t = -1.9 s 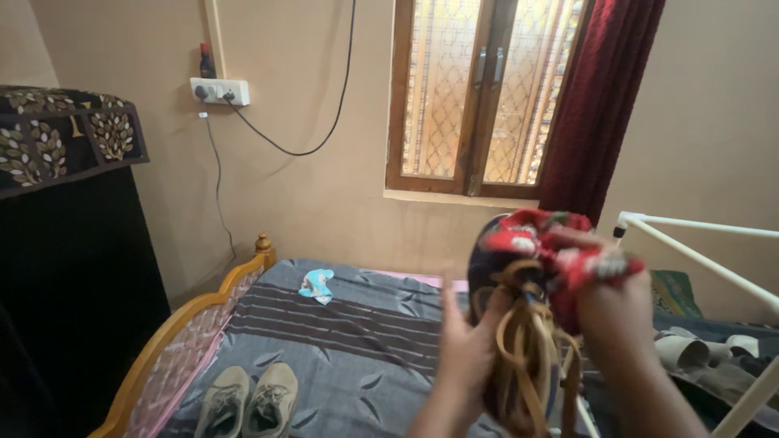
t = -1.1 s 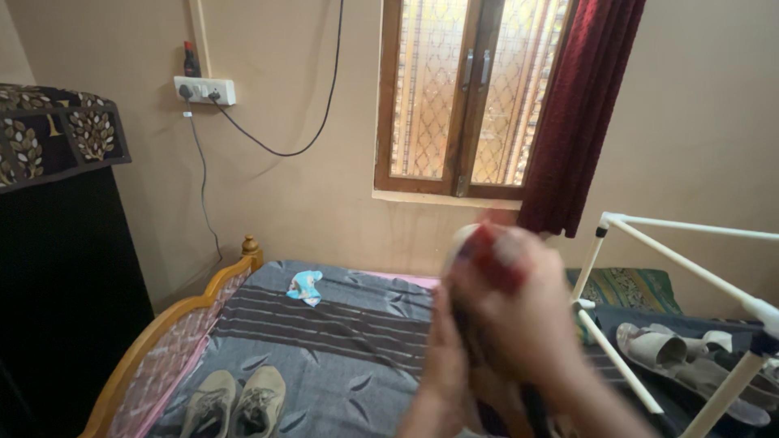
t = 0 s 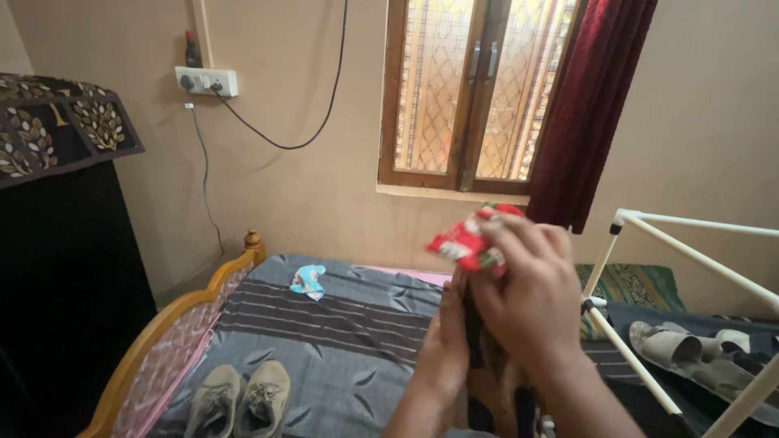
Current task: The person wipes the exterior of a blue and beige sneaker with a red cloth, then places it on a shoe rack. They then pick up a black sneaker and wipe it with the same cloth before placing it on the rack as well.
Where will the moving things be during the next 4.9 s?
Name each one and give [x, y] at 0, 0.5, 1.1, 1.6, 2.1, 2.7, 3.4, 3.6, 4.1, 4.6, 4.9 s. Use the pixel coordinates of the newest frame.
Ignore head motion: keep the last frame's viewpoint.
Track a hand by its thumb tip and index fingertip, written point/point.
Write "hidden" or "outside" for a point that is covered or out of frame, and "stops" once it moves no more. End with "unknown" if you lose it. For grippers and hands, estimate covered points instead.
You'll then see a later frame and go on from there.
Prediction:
blue and beige sneaker: [487, 347] [425, 292] [449, 311] [459, 309] [393, 302] [418, 309] [529, 341] [497, 338] [508, 342] [464, 315] [441, 299]
red patterned cloth: [475, 241] [410, 341] [474, 383] [429, 353] [372, 397] [417, 346] [608, 333] [558, 307] [555, 204] [482, 253] [461, 321]
left hand: [440, 291]/[476, 295] [368, 306]/[430, 278] [416, 312]/[462, 308] [425, 325]/[461, 319] [382, 329]/[421, 324] [411, 337]/[443, 327] [492, 343]/[463, 299] [484, 334]/[486, 318] [476, 335]/[498, 331] [439, 315]/[474, 309] [427, 315]/[467, 310]
right hand: [470, 262]/[475, 229] [406, 363]/[412, 331] [502, 373]/[491, 341] [452, 352]/[445, 322] [405, 402]/[389, 383] [438, 367]/[429, 368] [561, 344]/[575, 331] [552, 340]/[540, 330] [558, 234]/[538, 218] [527, 275]/[508, 266] [494, 335]/[484, 343]

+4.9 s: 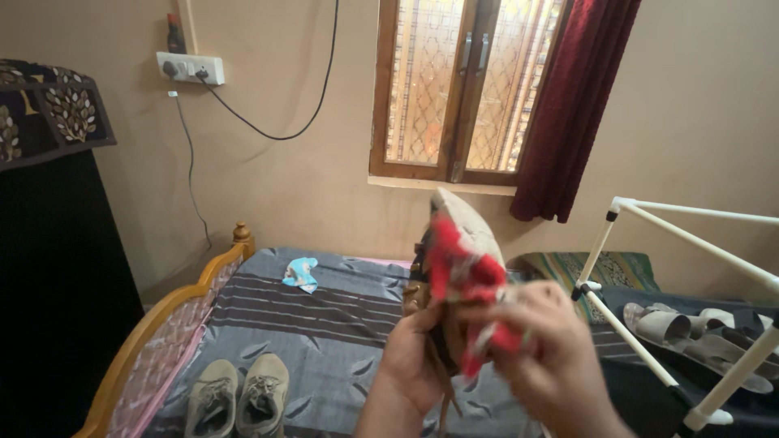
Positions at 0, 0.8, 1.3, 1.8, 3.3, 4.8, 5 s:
blue and beige sneaker: [448, 274] [490, 257] [523, 319] [511, 317] [442, 248] [535, 335] [502, 267]
red patterned cloth: [472, 292] [509, 305] [530, 197] [504, 197] [453, 283] [552, 228] [462, 287]
left hand: [434, 289]/[473, 284] [474, 290]/[444, 278] [492, 303]/[508, 279] [474, 282]/[512, 267] [404, 276]/[455, 265] [504, 314]/[503, 285] [507, 318]/[508, 294]
right hand: [505, 304]/[495, 312] [493, 371]/[478, 333] [535, 221]/[521, 202] [529, 184]/[532, 147] [467, 347]/[453, 312] [548, 197]/[527, 206] [480, 315]/[487, 272]

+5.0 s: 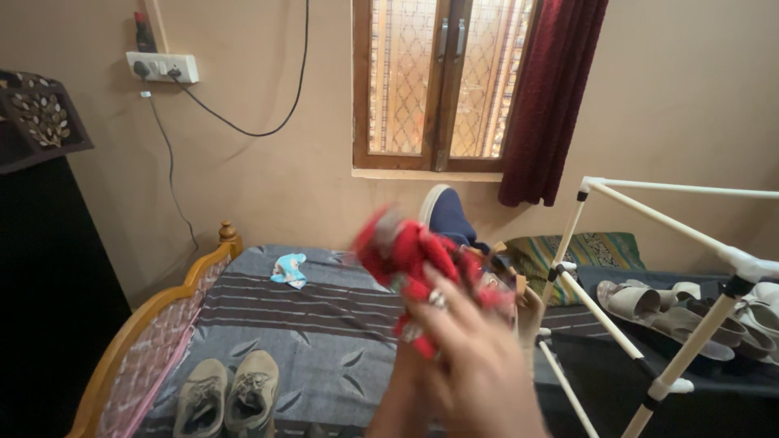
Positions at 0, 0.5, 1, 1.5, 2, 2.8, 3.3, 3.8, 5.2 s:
blue and beige sneaker: [469, 249] [450, 261] [454, 289] [400, 283] [493, 305] [499, 305] [477, 287] [474, 277] [467, 279]
red patterned cloth: [426, 270] [474, 242] [467, 230] [525, 308] [554, 279] [533, 229] [511, 235] [506, 255] [490, 303]
left hand: [473, 299]/[476, 276] [419, 283]/[438, 264] [416, 271]/[444, 257] [349, 274]/[401, 249] [455, 269]/[466, 269] [477, 297]/[500, 287] [452, 288]/[469, 274] [454, 283]/[463, 276] [445, 289]/[469, 289]
right hand: [445, 297]/[450, 254] [451, 286]/[448, 250] [473, 242]/[466, 224] [528, 308]/[520, 281] [543, 272]/[517, 269] [523, 215]/[515, 205] [498, 244]/[512, 223] [498, 269]/[503, 239] [480, 312]/[480, 293]

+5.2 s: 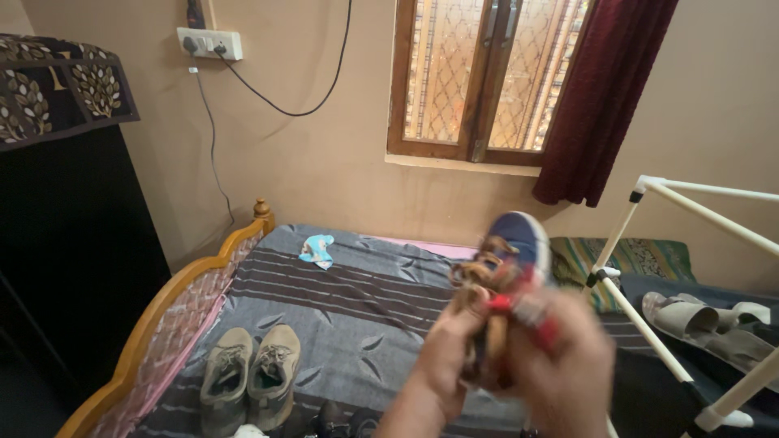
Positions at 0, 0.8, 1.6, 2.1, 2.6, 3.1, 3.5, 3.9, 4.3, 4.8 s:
blue and beige sneaker: [502, 280] [526, 319] [513, 316] [532, 321] [531, 311] [523, 308] [530, 317] [522, 291] [521, 311] [515, 306]
red patterned cloth: [526, 309] [570, 253] [545, 244] [589, 234] [600, 240] [608, 260] [604, 303] [528, 312] [588, 219] [569, 215]
left hand: [478, 289]/[502, 291] [495, 300]/[520, 301] [482, 300]/[510, 287] [505, 304]/[530, 298] [487, 291]/[531, 296] [472, 291]/[521, 296] [517, 303]/[474, 270] [475, 281]/[481, 269] [475, 276]/[497, 273] [470, 292]/[491, 288]
right hand: [513, 317]/[516, 296] [565, 247]/[574, 238] [536, 246]/[548, 240] [585, 201]/[588, 186] [594, 220]/[597, 210] [602, 241]/[597, 244] [558, 310]/[572, 291] [517, 340]/[527, 315] [588, 200]/[591, 180] [572, 207]/[578, 181]

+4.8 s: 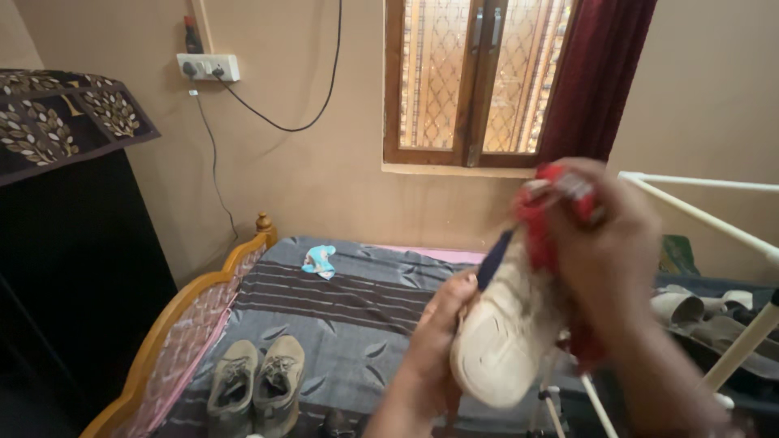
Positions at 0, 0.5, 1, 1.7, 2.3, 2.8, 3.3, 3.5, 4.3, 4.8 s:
blue and beige sneaker: [509, 310] [510, 294] [541, 297] [449, 272] [437, 263] [415, 245] [477, 285] [484, 309] [444, 281] [481, 301]
red patterned cloth: [554, 219] [506, 294] [611, 277] [448, 325] [443, 322] [408, 281] [552, 282] [524, 294] [452, 307] [563, 280]
left hand: [464, 297]/[486, 293] [457, 266]/[501, 269] [483, 300]/[476, 272] [433, 282]/[449, 273] [418, 266]/[427, 238] [401, 273]/[450, 259] [411, 257]/[464, 253] [444, 282]/[470, 276] [428, 274]/[441, 257] [450, 302]/[449, 268]
right hand: [556, 211]/[561, 186] [508, 281]/[505, 259] [622, 272]/[560, 253] [451, 365]/[458, 329] [433, 366]/[422, 321] [418, 312]/[411, 270] [544, 300]/[536, 279] [502, 321]/[509, 312] [460, 326]/[463, 288] [558, 292]/[548, 280]

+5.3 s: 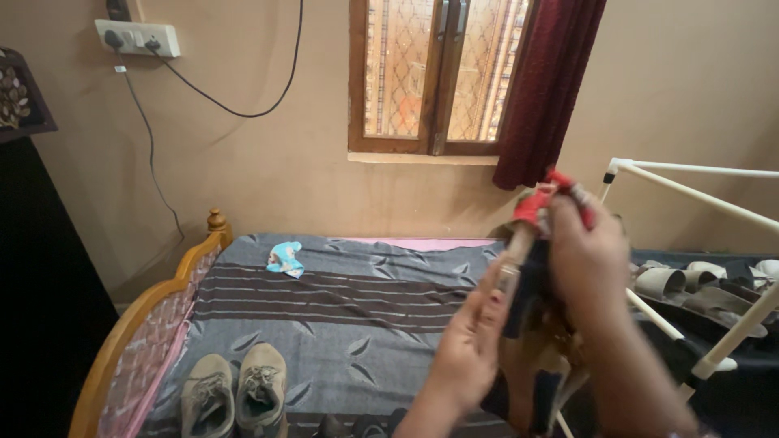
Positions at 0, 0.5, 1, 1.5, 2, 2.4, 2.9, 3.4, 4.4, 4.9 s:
blue and beige sneaker: [536, 316] [529, 277] [521, 193] [463, 213] [515, 248] [518, 240] [528, 226] [557, 224] [521, 264] [526, 285]
red patterned cloth: [554, 201] [562, 158] [551, 117] [563, 272] [617, 284] [543, 307] [607, 141] [646, 152] [652, 219] [521, 151]
left hand: [493, 303]/[498, 266] [495, 267]/[495, 227] [477, 173]/[485, 141] [422, 202]/[403, 201] [463, 230]/[479, 219] [477, 242]/[521, 236] [498, 226]/[490, 195] [529, 234]/[514, 202] [477, 241]/[516, 238] [473, 256]/[485, 231]
right hand: [558, 198]/[541, 198] [555, 168]/[558, 150] [556, 143]/[553, 139] [555, 274]/[561, 237] [640, 267]/[612, 238] [516, 308]/[540, 278] [599, 127]/[594, 121] [637, 132]/[636, 128] [600, 212]/[619, 185] [520, 180]/[520, 166]

